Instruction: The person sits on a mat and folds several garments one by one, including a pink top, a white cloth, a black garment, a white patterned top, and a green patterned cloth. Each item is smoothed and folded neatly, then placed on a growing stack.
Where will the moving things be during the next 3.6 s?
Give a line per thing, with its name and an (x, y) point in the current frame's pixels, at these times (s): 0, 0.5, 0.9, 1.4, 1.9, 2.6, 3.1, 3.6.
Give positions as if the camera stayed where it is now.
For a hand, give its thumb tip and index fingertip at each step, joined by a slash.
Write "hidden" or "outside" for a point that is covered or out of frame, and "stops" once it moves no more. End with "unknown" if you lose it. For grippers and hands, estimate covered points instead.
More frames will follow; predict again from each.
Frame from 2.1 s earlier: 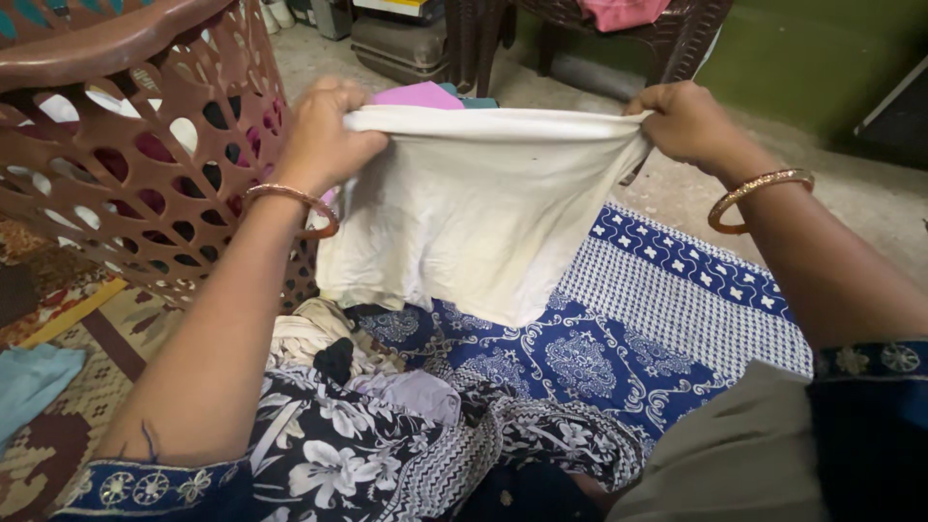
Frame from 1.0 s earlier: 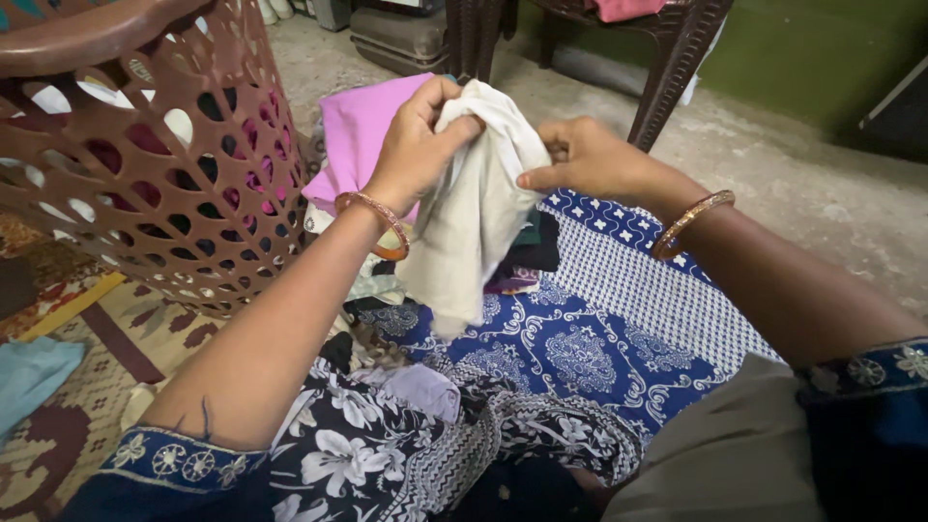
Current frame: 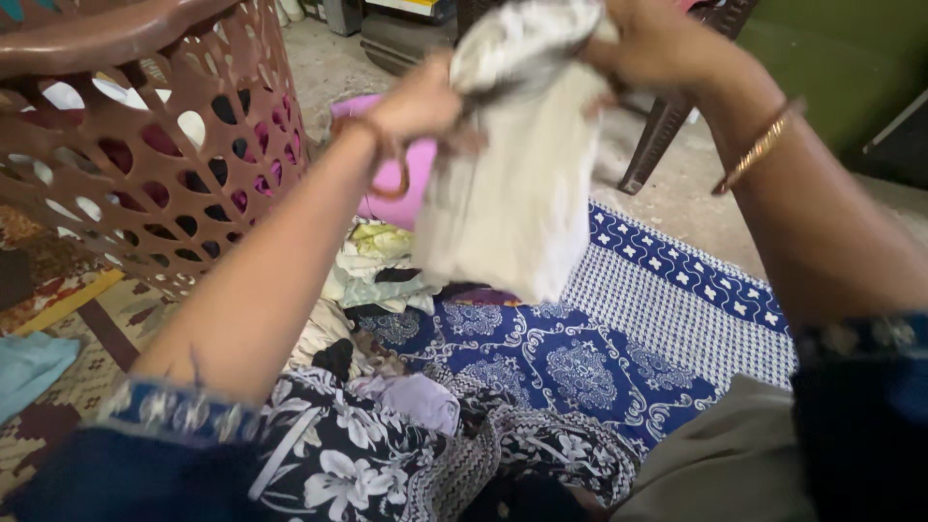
cream white shorts: (515, 160) (460, 17) (426, 137) (441, 127) (423, 148) (421, 157) stops
left hand: (469, 91)/(485, 69) (391, 28)/outside (400, 179)/(411, 162) (395, 84)/(357, 54) (415, 115)/(404, 89) (414, 130)/(403, 106) (395, 174)/(390, 140) (377, 263)/(369, 226)
right hand: (578, 48)/(571, 42) outside (494, 158)/(487, 143) (454, 69)/(464, 22) (414, 110)/(413, 85) (413, 127)/(417, 101) (418, 168)/(421, 127) (389, 245)/(387, 199)

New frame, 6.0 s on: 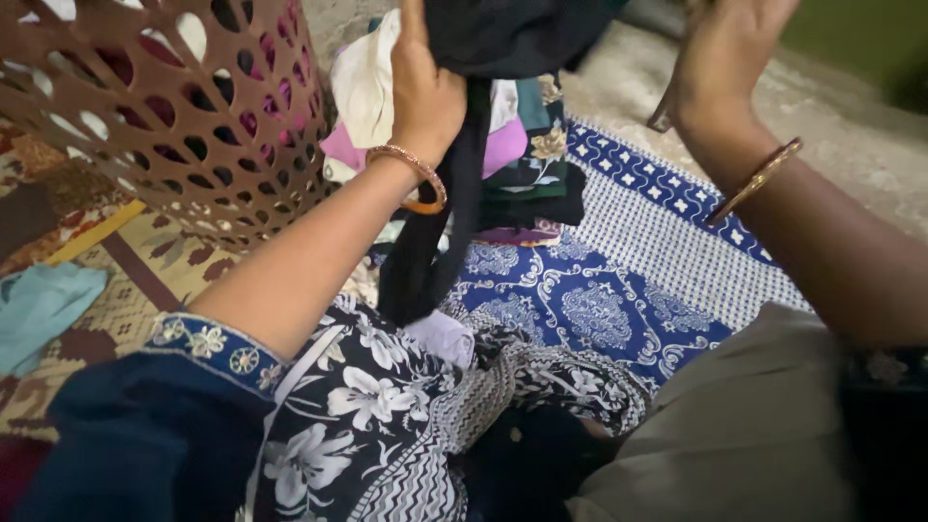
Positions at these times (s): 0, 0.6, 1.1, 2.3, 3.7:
black leggings: (486, 73) (543, 197) (510, 182) (509, 171) (541, 143)
left hand: (449, 61)/outside (550, 125)/(531, 80) (502, 67)/(518, 56) (423, 35)/(431, 19) (427, 42)/(426, 19)

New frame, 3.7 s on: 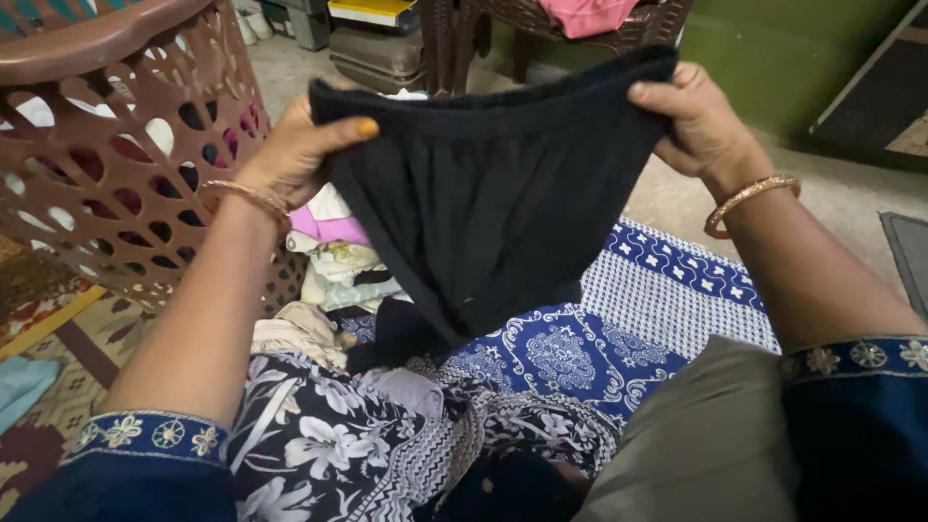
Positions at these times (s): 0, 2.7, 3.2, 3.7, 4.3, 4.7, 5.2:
black leggings: (486, 203) (469, 149) (477, 156) (472, 174) (488, 181) (522, 166) (544, 117)
right hand: (629, 95)/(616, 83) (498, 174)/(504, 129) (533, 141)/(522, 134) (520, 157)/(489, 161) (549, 105)/(502, 115) (590, 76)/(542, 82) (624, 56)/(551, 50)

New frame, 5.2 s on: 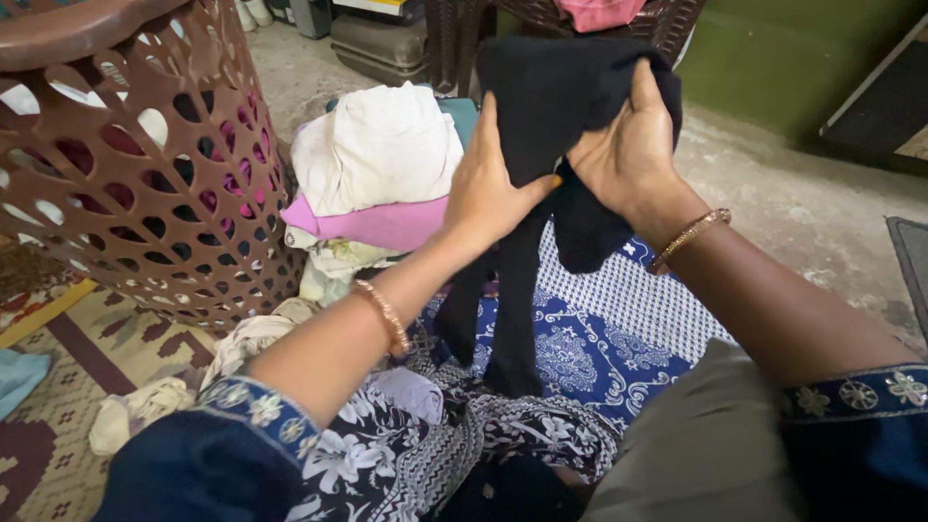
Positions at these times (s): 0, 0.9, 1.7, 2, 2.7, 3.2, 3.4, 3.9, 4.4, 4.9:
black leggings: (558, 116) (541, 106) (460, 166) (501, 161) (459, 270) (493, 276) (506, 290) (472, 254) (478, 200) (402, 64)
left hand: (554, 179)/(486, 94) (431, 88)/(461, 94) (408, 57)/(465, 63) (457, 80)/(497, 82) (424, 154)/(410, 118) (508, 252)/(526, 172) (519, 260)/(514, 196) (489, 188)/(491, 189) (409, 122)/(410, 142) (367, 81)/(363, 68)
right hand: (645, 55)/(569, 47) (619, 136)/(577, 132) (531, 220)/(529, 191) (551, 168)/(526, 167) (580, 138)/(477, 175) (601, 122)/(493, 181) (574, 142)/(503, 202) (535, 263)/(521, 178) (514, 192)/(509, 174) (446, 39)/(439, 32)

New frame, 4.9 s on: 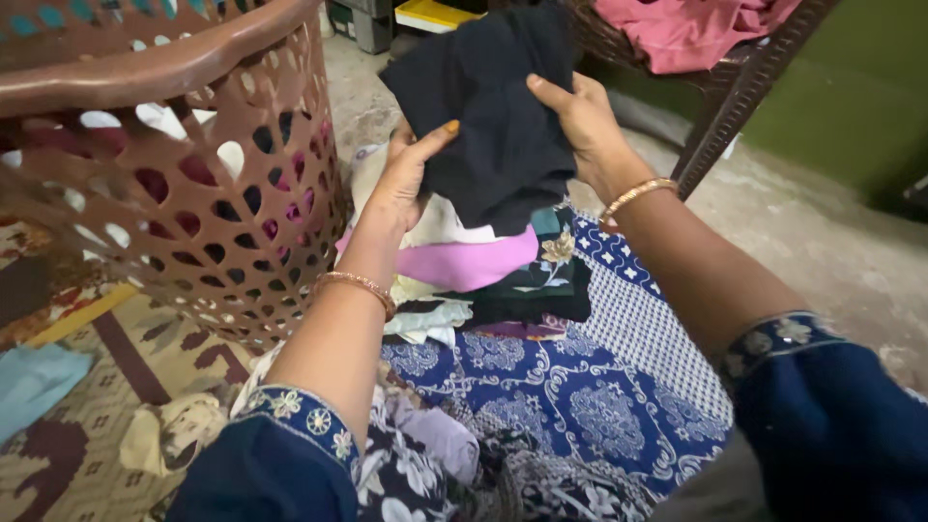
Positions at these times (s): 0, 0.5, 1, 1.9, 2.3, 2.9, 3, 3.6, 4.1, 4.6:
black leggings: (490, 116) (459, 157) (454, 184) (463, 178) stops
white and lilac patterned top: (439, 435) (439, 435) (439, 435) (439, 435) (428, 440) (406, 376) (426, 344) (519, 303) (514, 305) (523, 297)
left hand: (446, 125)/(439, 108) (433, 191)/(418, 173) (415, 206)/(388, 180) (365, 303)/(359, 280) (369, 303)/(361, 280) (407, 309)/(402, 284) (441, 266)/(447, 244) (527, 153)/(533, 161) (527, 220)/(519, 196) (552, 171)/(542, 158)
right hand: (532, 88)/(523, 79) (483, 182)/(502, 141) (456, 184)/(474, 137) (370, 359)/(350, 322) (398, 424)/(377, 414) (397, 289)/(393, 280) (428, 230)/(424, 226) (549, 247)/(554, 189) (611, 237)/(622, 217) (609, 279)/(618, 246)

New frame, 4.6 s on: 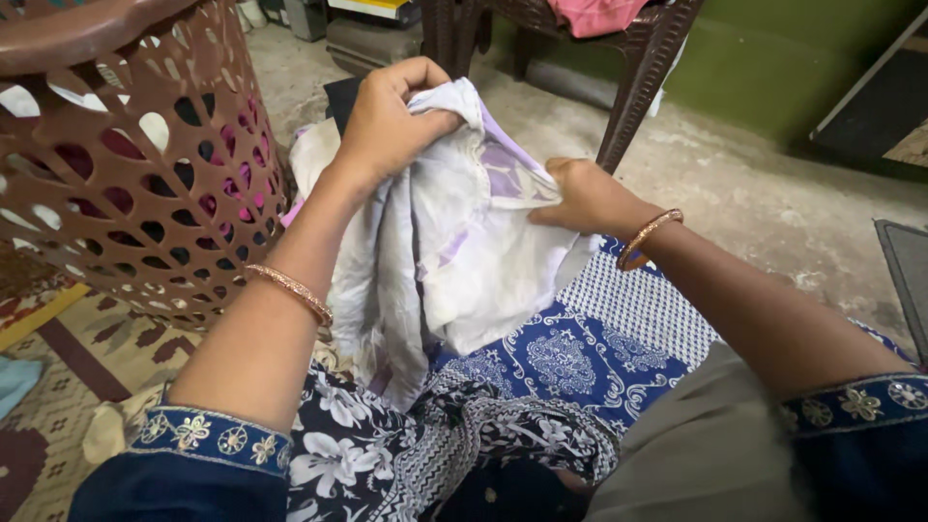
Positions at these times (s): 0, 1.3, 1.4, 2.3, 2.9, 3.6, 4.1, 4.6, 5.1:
white and lilac patterned top: (457, 239) (464, 244) (464, 244) (445, 243) (459, 250) (453, 266) (479, 284) (451, 290) (459, 274)

